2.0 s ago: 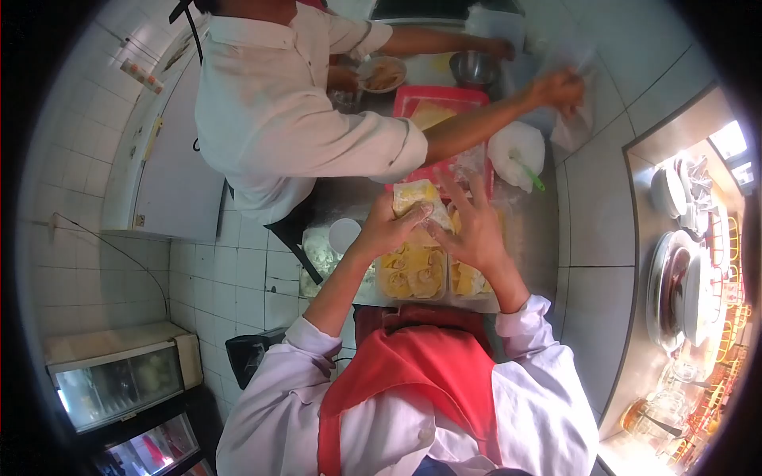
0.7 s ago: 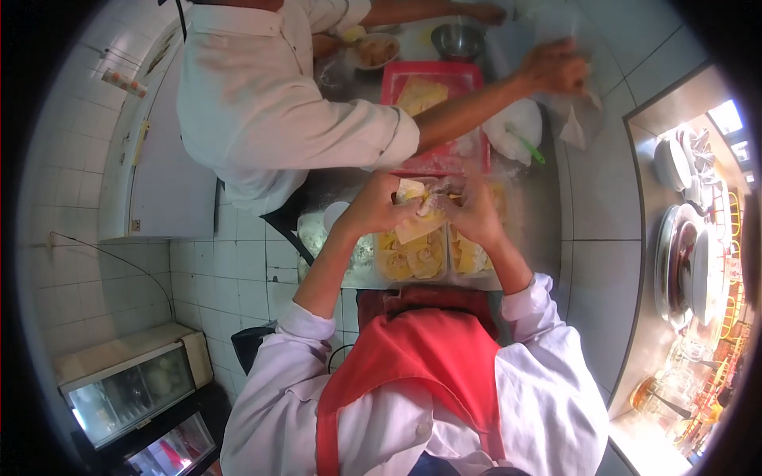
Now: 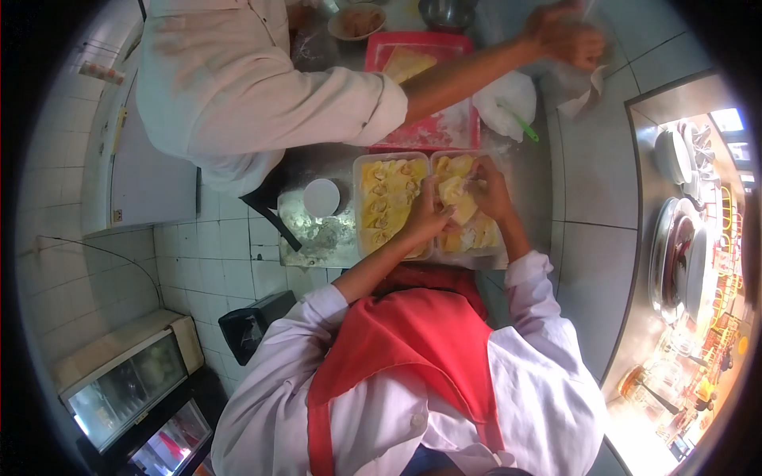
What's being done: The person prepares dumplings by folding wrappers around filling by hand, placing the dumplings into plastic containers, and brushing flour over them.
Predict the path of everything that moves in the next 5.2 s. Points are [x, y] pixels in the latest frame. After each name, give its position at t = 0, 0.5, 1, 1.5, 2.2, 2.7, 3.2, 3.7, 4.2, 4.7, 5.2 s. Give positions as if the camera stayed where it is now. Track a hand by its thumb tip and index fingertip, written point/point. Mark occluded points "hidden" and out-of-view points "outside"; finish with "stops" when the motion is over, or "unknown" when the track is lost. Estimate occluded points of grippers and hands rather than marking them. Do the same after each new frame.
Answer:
yellow dumpling: [456, 199] [449, 183] hidden hidden hidden hidden hidden hidden hidden hidden hidden
yellow dumpling: hidden hidden [418, 90] [414, 85] [386, 126] [382, 165] [367, 170] [369, 164] [383, 180] [435, 204] [457, 198]
left hand: [455, 204]/[441, 176] [349, 204]/[328, 182] [374, 114]/[370, 106] [402, 86]/[394, 92] [370, 117]/[372, 100] [378, 147]/[386, 153] [384, 158]/[385, 155] [385, 159]/[386, 150] [387, 171]/[389, 169] [439, 208]/[438, 188] [433, 239]/[421, 202]
right hand: [469, 179]/[474, 165] [446, 175]/[444, 154] [335, 203]/[336, 176] [464, 145]/[485, 120] [405, 127]/[417, 73] [407, 162]/[415, 92] [404, 178]/[391, 130] [422, 173]/[412, 141] [418, 170]/[417, 124] [456, 194]/[461, 163] [466, 192]/[466, 170]

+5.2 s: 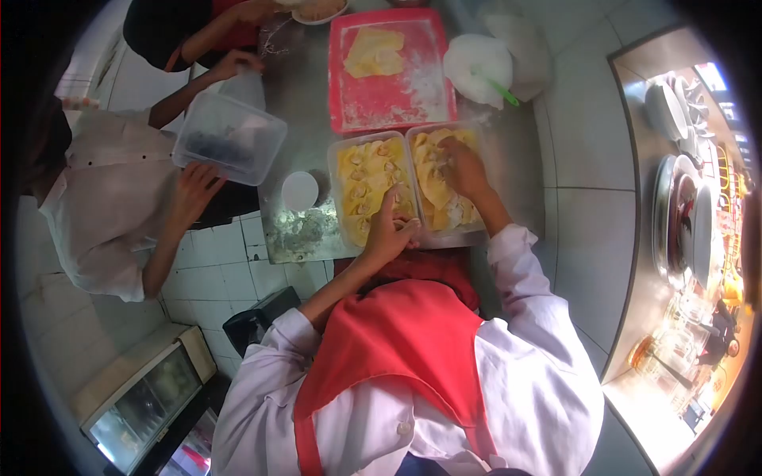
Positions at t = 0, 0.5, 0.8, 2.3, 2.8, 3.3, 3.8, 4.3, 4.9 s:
yellow dumpling: hidden [378, 60] [378, 60] hidden [395, 169] [386, 182] [389, 182] [398, 197] [430, 215]
left hand: [416, 220]/[400, 183] [337, 122]/[332, 108] [375, 76]/[370, 61] [380, 99]/[379, 90] [390, 151]/[397, 147] [401, 180]/[404, 168] [398, 170]/[396, 167] [397, 193]/[396, 186] [431, 225]/[430, 209]
right hand: [447, 166]/[445, 144] [317, 195]/[309, 172] [316, 192]/[312, 165] [404, 93]/[413, 67] [415, 160]/[424, 114] [410, 190]/[404, 148] [432, 180]/[426, 163] [417, 189]/[422, 144] [447, 207]/[459, 187]

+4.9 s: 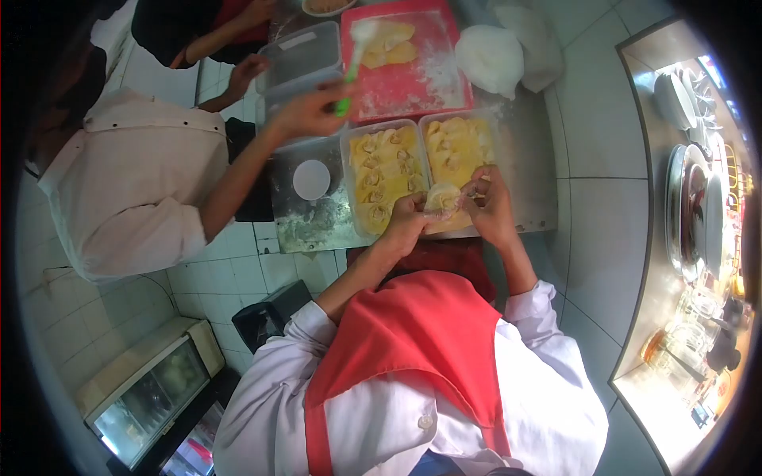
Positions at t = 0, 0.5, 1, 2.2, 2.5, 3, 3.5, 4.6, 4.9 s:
yellow dumpling: hidden hidden hidden [395, 46] [392, 43] [406, 136] [406, 175] [407, 180] [407, 183]
left hand: [446, 212]/[444, 197] [456, 215]/[446, 188] [401, 205]/[383, 179] [406, 47]/[400, 48] [384, 43]/[379, 48] [392, 143]/[396, 138] [407, 162]/[415, 165] [425, 180]/[418, 179] [421, 183]/[420, 179]
right hand: [462, 194]/[473, 174] [469, 182]/[474, 168] [460, 170]/[461, 156] [416, 153]/[414, 134] [429, 120]/[430, 104] [429, 140]/[441, 106] [434, 172]/[434, 129] [423, 197]/[416, 147] [419, 203]/[423, 142]

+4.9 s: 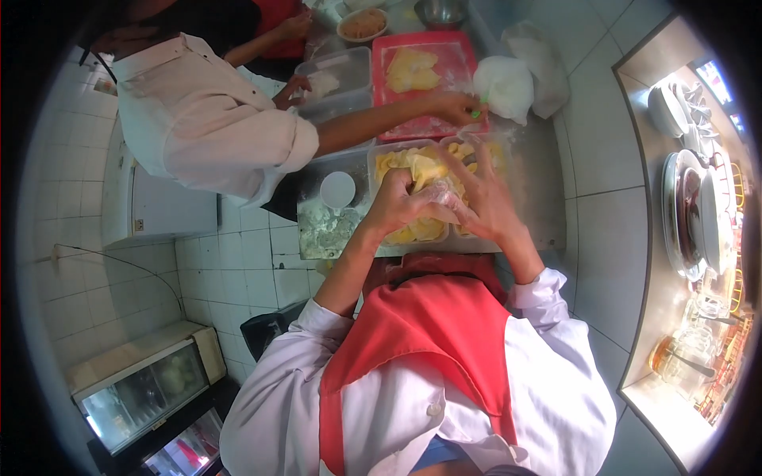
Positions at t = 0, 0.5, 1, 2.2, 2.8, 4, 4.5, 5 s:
yellow dumpling: [429, 181] [420, 170] [427, 185] [473, 215] [473, 214] hidden hidden hidden
yellow dumpling: hidden hidden hidden hidden hidden [411, 79] [406, 84] [424, 169]
left hand: [441, 183]/[440, 181] [430, 171]/[429, 160] [428, 181]/[427, 178] [456, 225]/[444, 208] [468, 204]/[461, 188] [410, 85]/[405, 80] [414, 84]/[413, 86] [413, 159]/[419, 155]
right hand: [439, 198]/[444, 145] [457, 176]/[455, 155] [455, 184]/[443, 153] [481, 200]/[476, 185] [476, 199]/[474, 183] [417, 164]/[421, 148] [429, 95]/[452, 74] [441, 153]/[449, 112]

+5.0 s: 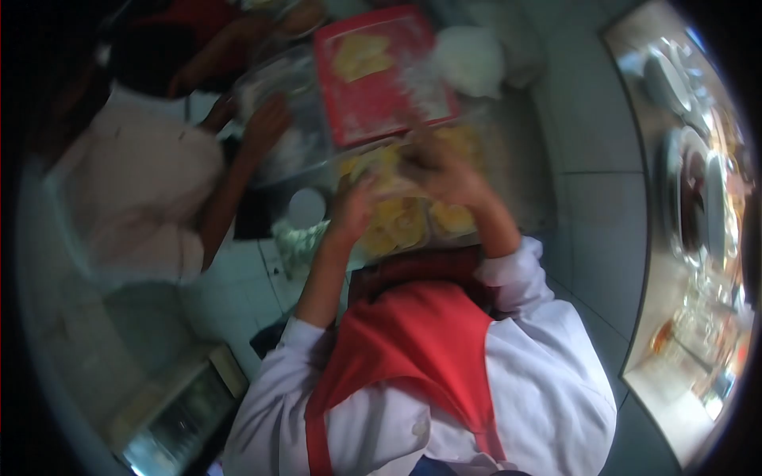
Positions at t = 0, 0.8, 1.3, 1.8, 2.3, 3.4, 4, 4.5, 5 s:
yellow dumpling: [387, 178] [354, 227] [383, 214] [422, 213] [455, 225] [458, 208] hidden hidden hidden
left hand: [371, 172]/[379, 162] [363, 236]/[367, 221] [393, 219]/[391, 202] [427, 215]/[426, 211] [459, 231]/[452, 211] [454, 149]/[446, 136] [359, 69]/[350, 70] [394, 43]/[394, 31] [429, 20]/[426, 15]
right hand: [399, 167]/[401, 115] [379, 247]/[355, 213] [431, 213]/[416, 196] [451, 214]/[448, 166] [467, 210]/[469, 182] [464, 132]/[456, 112] [316, 206]/[303, 182] [326, 194]/[313, 160] [408, 144]/[407, 120]

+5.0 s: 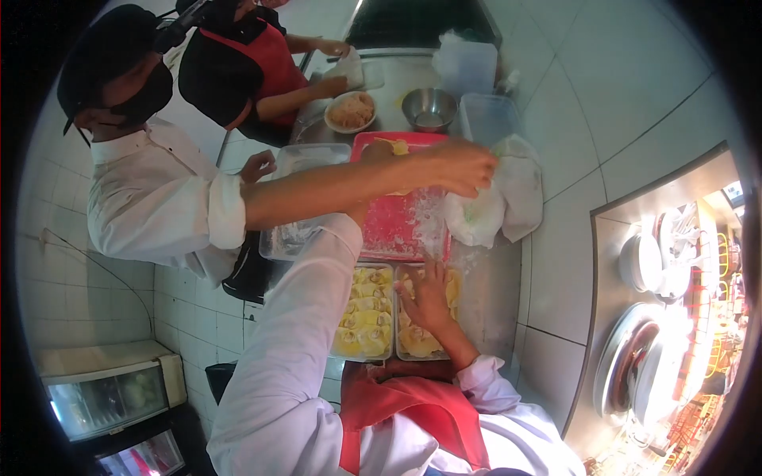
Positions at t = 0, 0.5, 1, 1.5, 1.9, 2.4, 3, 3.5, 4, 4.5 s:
yellow dumpling: hidden [424, 251] [405, 328] [383, 342] [356, 338] [358, 321] [370, 316] [398, 323] [436, 310] hidden
left hand: [454, 166]/[454, 159] [421, 260]/[418, 260] [388, 306]/[403, 296] [384, 326]/[390, 321] [365, 331]/[371, 325] [366, 324]/[366, 314] [371, 310]/[369, 312] [396, 330]/[401, 315] [436, 312]/[428, 289] [348, 305]/[345, 289]
right hand: [397, 282]/[403, 261] [433, 255]/[456, 228] [415, 318]/[427, 271] [393, 346]/[388, 325] [371, 349]/[369, 328] [390, 329]/[390, 320] [387, 322]/[394, 302] [413, 319]/[428, 297] [454, 300]/[457, 283] [414, 291]/[409, 273]

